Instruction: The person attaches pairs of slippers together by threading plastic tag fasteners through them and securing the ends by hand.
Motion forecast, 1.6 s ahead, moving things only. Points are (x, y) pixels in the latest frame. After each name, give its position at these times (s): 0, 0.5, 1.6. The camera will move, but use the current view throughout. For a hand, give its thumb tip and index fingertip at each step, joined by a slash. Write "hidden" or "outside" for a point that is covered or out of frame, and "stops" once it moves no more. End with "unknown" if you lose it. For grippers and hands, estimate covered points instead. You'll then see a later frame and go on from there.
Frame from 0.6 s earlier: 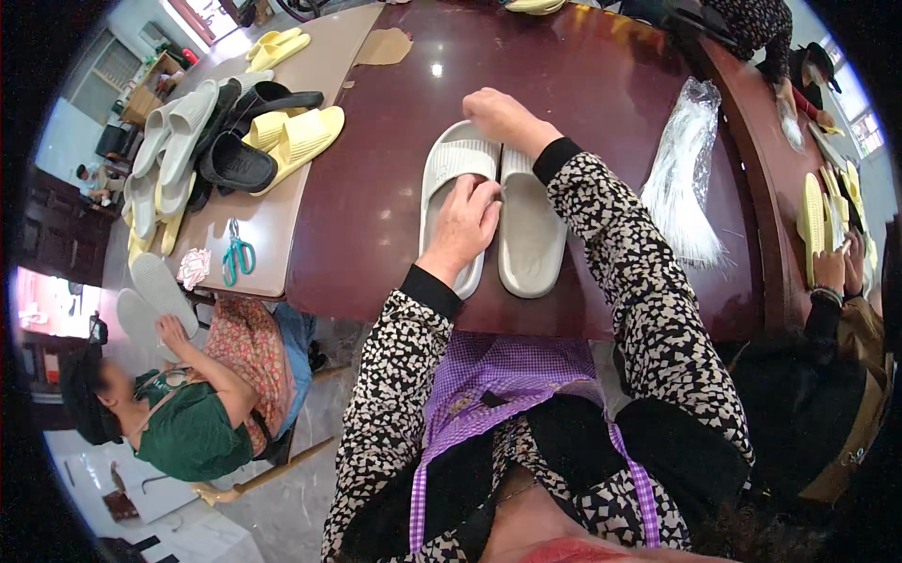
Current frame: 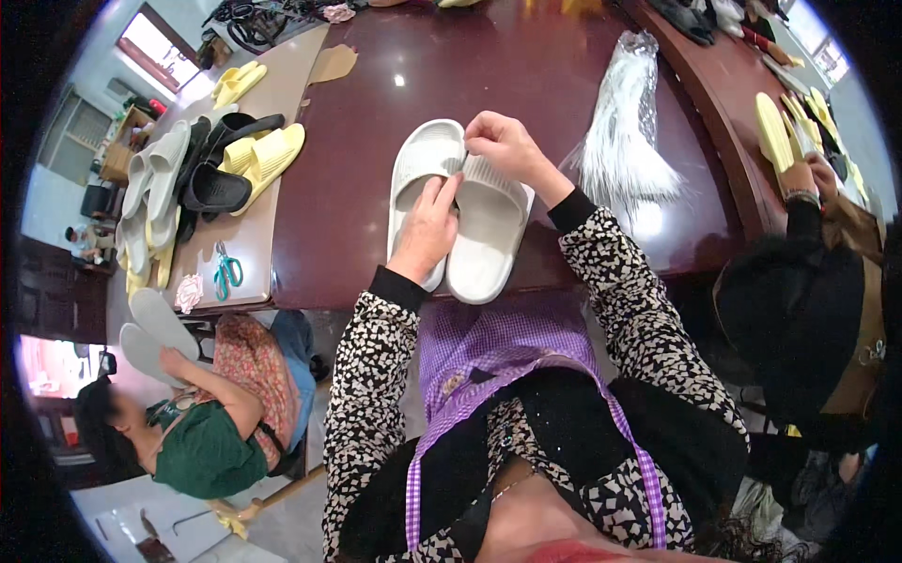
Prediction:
light grey slipper: (490, 222) (496, 236) (501, 238)
thin plastic tag fastener: (464, 159) (500, 144) (500, 153)
left hand: (451, 211)/(460, 176) (495, 149)/(497, 140) (497, 146)/(499, 149)
right hand: (470, 141)/(469, 139) (503, 145)/(502, 141) (508, 155)/(508, 155)

